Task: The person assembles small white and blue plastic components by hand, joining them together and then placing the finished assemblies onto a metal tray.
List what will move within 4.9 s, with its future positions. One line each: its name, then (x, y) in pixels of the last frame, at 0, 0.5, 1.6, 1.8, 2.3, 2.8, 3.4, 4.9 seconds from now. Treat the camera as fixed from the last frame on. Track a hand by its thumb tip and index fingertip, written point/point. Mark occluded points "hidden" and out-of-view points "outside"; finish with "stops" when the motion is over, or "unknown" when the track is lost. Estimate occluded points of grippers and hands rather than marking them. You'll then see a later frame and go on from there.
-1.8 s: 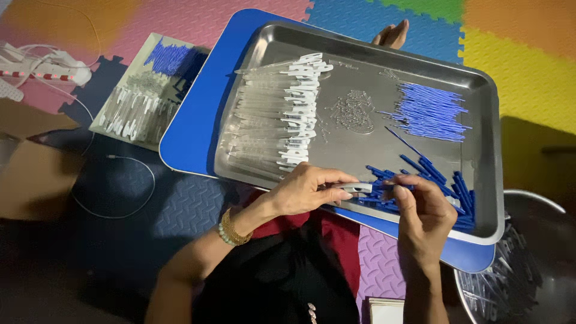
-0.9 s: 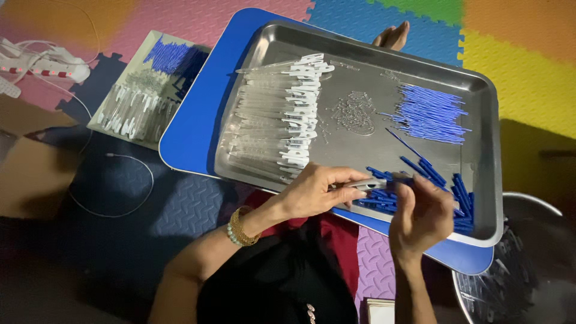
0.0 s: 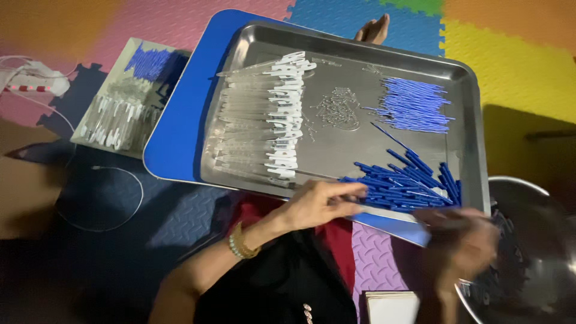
thin blue ink refill: (390, 136) (390, 136) (356, 160) (350, 163) (348, 163) (347, 162) (358, 160) hidden
left hand: (358, 211)/(365, 188) (327, 185)/(333, 170) (332, 126)/(335, 122) (330, 127)/(335, 123) (328, 127)/(333, 124) (332, 133)/(336, 128) (311, 149)/(312, 135) (338, 233)/(348, 216)
right hand: (467, 213)/(452, 216) (509, 222)/(515, 229) (367, 178)/(368, 175) (363, 182)/(362, 177) (363, 182)/(361, 178) (361, 179)/(357, 178) (363, 174)/(365, 170) (414, 238)/(409, 197)

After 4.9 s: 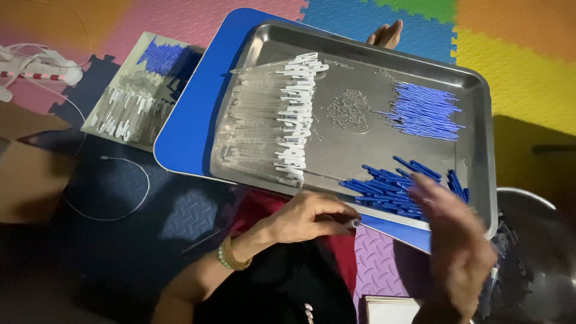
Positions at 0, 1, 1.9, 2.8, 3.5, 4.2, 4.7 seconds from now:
clear pen barrel with white clip: (344, 221) (335, 198) (337, 188) (344, 200) (347, 204) (355, 196) (356, 198)
dark blue pen plunger: hidden (354, 183) (396, 187) (388, 189) (382, 195) (375, 188) (376, 191)
left hand: (348, 233)/(359, 216) (335, 202)/(344, 185) (349, 198)/(350, 186) (343, 208)/(354, 189) (345, 213)/(354, 201) (351, 205)/(364, 192) (353, 205)/(363, 209)
right hand: (428, 241)/(424, 200) (356, 187)/(360, 179) (398, 192)/(400, 182) (393, 191)/(394, 174) (379, 197)/(382, 188) (380, 201)/(375, 190) (380, 193)/(377, 186)

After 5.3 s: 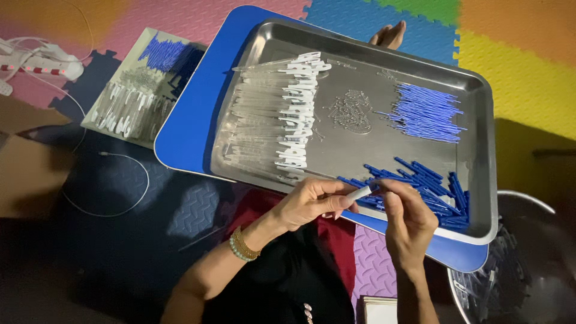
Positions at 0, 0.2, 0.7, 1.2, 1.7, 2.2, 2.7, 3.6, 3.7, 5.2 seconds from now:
clear pen barrel with white clip: (355, 194) (355, 194) (356, 199) (353, 193) (392, 213) hidden hidden hidden hidden hidden
thin blue ink refill: hidden hidden hidden hidden hidden hidden hidden (386, 154) (384, 155) (360, 148)
left hand: (350, 203)/(363, 197) (348, 200)/(363, 192) (351, 206)/(358, 216) (346, 201)/(357, 202) (361, 232)/(364, 216) (304, 187)/(310, 171) (288, 176)/(288, 165) (324, 132)/(325, 137) (324, 132)/(325, 137) (349, 162)/(353, 147)
right hand: (389, 195)/(382, 184) (383, 195)/(376, 185) (380, 194)/(378, 190) (380, 192)/(377, 181) (419, 212)/(412, 208) unknown

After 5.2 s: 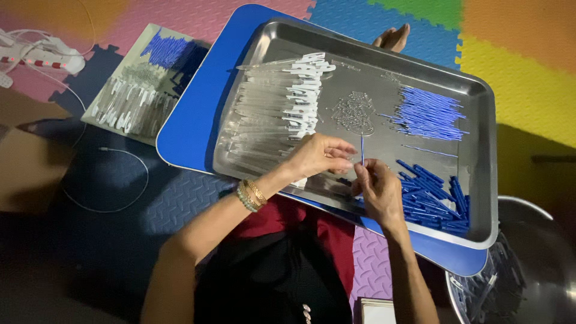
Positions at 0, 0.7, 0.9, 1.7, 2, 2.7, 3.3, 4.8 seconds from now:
thin blue ink refill: (363, 152) (364, 151) (357, 154) (345, 167) (345, 174) (366, 209) (363, 207) hidden
clear pen barrel with white clip: hidden hidden hidden hidden hidden hidden (288, 182) (337, 201)
left hand: (352, 166)/(356, 151) (338, 161)/(345, 145) (336, 149)/(338, 137) (337, 149)/(339, 139) (345, 171)/(347, 160) (291, 174)/(292, 170) (293, 189)/(297, 180) (342, 213)/(359, 195)
right hand: (354, 167)/(355, 172) (359, 164)/(364, 162) (360, 171)/(364, 164) (350, 182)/(352, 178) (346, 188)/(349, 183) (371, 224)/(367, 219) (370, 223)/(365, 218) (392, 202)/(393, 164)

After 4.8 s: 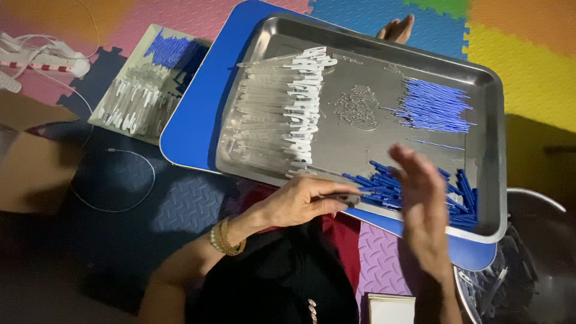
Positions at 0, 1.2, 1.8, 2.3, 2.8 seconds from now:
clear pen barrel with white clip: (338, 197) (334, 180) (344, 193) (344, 198) (347, 203)
dark blue pen plunger: hidden (375, 195) (388, 188) (382, 187) (379, 192)
left hand: (344, 209)/(360, 190) (345, 187)/(350, 174) (347, 206)/(357, 181) (346, 205)/(362, 190) (347, 208)/(365, 195)
right hand: (394, 197)/(395, 158) (365, 197)/(371, 189) (393, 191)/(392, 182) (390, 190)/(387, 176) (383, 194)/(382, 175)

